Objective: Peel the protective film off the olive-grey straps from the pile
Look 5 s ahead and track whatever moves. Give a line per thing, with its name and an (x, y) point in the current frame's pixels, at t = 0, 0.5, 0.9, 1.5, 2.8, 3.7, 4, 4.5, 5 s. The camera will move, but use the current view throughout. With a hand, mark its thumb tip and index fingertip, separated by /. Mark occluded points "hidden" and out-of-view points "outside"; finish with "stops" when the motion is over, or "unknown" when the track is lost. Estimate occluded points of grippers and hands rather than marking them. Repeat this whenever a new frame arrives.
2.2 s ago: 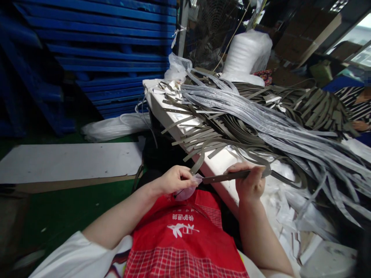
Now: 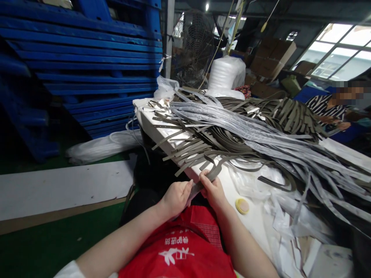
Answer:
olive-grey strap: (206, 180) (203, 186) (215, 175) (218, 168) (211, 131) (205, 161) (210, 165) (216, 171) (214, 175)
clear plastic film sleeve: (192, 195) (187, 204) (185, 209) (174, 202) (162, 183) (175, 204) (173, 206) (172, 212) (186, 209)
left hand: (193, 181)/(191, 202) (197, 181)/(196, 200) (197, 181)/(194, 194) (211, 165)/(209, 183) (206, 128)/(196, 145) (204, 153)/(202, 172) (203, 163)/(201, 181) (203, 170)/(198, 185) (209, 171)/(204, 184)
right hand: (202, 173)/(201, 181) (211, 168)/(202, 181) (207, 173)/(194, 172) (229, 149)/(218, 159) (219, 106)/(200, 119) (210, 149)/(200, 150) (223, 146)/(214, 152) (236, 150)/(230, 160) (229, 159)/(221, 170)

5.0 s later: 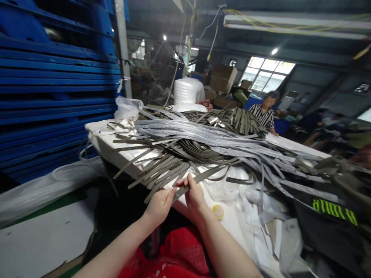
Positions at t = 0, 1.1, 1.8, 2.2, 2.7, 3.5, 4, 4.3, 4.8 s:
olive-grey strap: (182, 191) (185, 186) (179, 187) (184, 181) (194, 155) (191, 154) (187, 155) (195, 144) (196, 140)
clear plastic film sleeve: (155, 241) (168, 203) (158, 220) (150, 233) (157, 215) (146, 232) (147, 229) (150, 224) (146, 226)
left hand: (176, 188)/(173, 203) (169, 191)/(167, 209) (173, 186)/(171, 204) (178, 178)/(179, 197) (186, 151)/(187, 173) (180, 155)/(179, 179) (184, 146)/(188, 171) (187, 141)/(189, 165) (190, 133)/(189, 161)
right hand: (192, 171)/(188, 184) (200, 162)/(190, 173) (185, 167)/(171, 178) (190, 158)/(178, 167) (199, 122)/(185, 133) (194, 124)/(183, 132) (189, 121)/(186, 141) (216, 82)/(201, 101) (208, 80)/(190, 98)

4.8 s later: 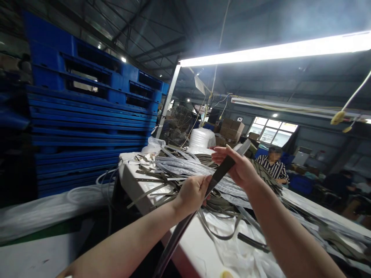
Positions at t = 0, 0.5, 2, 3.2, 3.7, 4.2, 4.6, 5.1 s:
olive-grey strap: (214, 179) (215, 175) (186, 205) (207, 199) (236, 270) (214, 161) hidden hidden
clear plastic film sleeve: (175, 239) (175, 238) (181, 216) (214, 191) (245, 258) (214, 161) hidden hidden
left hand: (211, 174)/(208, 194) (212, 169)/(210, 189) (216, 143)/(217, 161) (157, 275)/(161, 270) unknown
right hand: (223, 149)/(212, 154) (224, 143)/(209, 153) (220, 132)/(216, 137) (263, 152)/(255, 155) (276, 206)/(272, 204) (281, 183)/(278, 180) (242, 235)/(240, 234) outside/(227, 276)

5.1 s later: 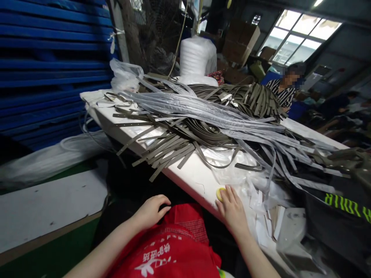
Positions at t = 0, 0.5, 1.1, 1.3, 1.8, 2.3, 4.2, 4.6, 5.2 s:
clear plastic film sleeve: hidden hidden (228, 147) (215, 154) (214, 158) (216, 157) (22, 224) (94, 170) (160, 197)
left hand: (170, 208)/(171, 208) (164, 214)/(166, 214) (162, 215)/(164, 216) (163, 215)/(165, 216) (163, 217)/(165, 218) (163, 219)/(164, 220) unknown
right hand: (219, 202)/(221, 192) (219, 173)/(217, 169) (216, 154)/(216, 156) (216, 152)/(215, 154) (216, 159)/(216, 160) (215, 156)/(218, 154) (193, 182)/(190, 183) (189, 185)/(189, 189) (176, 202)/(176, 203)

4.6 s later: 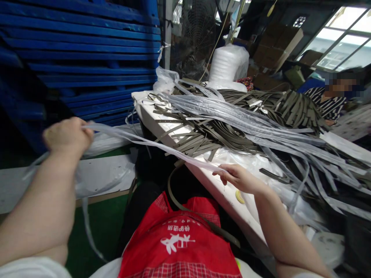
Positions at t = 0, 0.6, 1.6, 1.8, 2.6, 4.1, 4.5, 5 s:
clear plastic film sleeve: (154, 145) (186, 182) (200, 184) (203, 181) (190, 186) (185, 202) (185, 213) (191, 209)
left hand: (94, 120)/(90, 124) (171, 181)/(171, 184) (196, 193)/(191, 200) (200, 185)/(197, 195) (168, 162)/(179, 170) (188, 213)/(188, 204) (188, 222)/(181, 226) (192, 214)/(189, 223)
right hand: (218, 172)/(215, 178) (200, 189)/(199, 190) (210, 181)/(210, 185) (211, 176)/(210, 175) (210, 175)/(209, 177) (186, 204)/(187, 207) (186, 215)/(188, 218) (186, 211)/(197, 214)

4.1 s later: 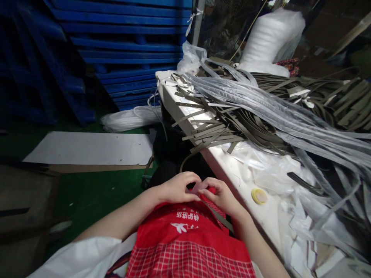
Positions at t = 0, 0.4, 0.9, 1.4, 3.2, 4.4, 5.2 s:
clear plastic film sleeve: (198, 188) (197, 198) (204, 196) (188, 175) (160, 158) (202, 170) (208, 174)
left hand: (200, 199)/(201, 190) (199, 207)/(192, 209) (204, 201)/(199, 208) (192, 173)/(190, 181) (128, 138)/(122, 142) (189, 170)/(187, 174) (206, 188)/(204, 190)
right hand: (200, 190)/(200, 193) (198, 200)/(200, 203) (199, 197)/(208, 202) (221, 181)/(220, 185) (212, 180)/(213, 186) (213, 177)/(212, 179) (208, 171)/(211, 176)

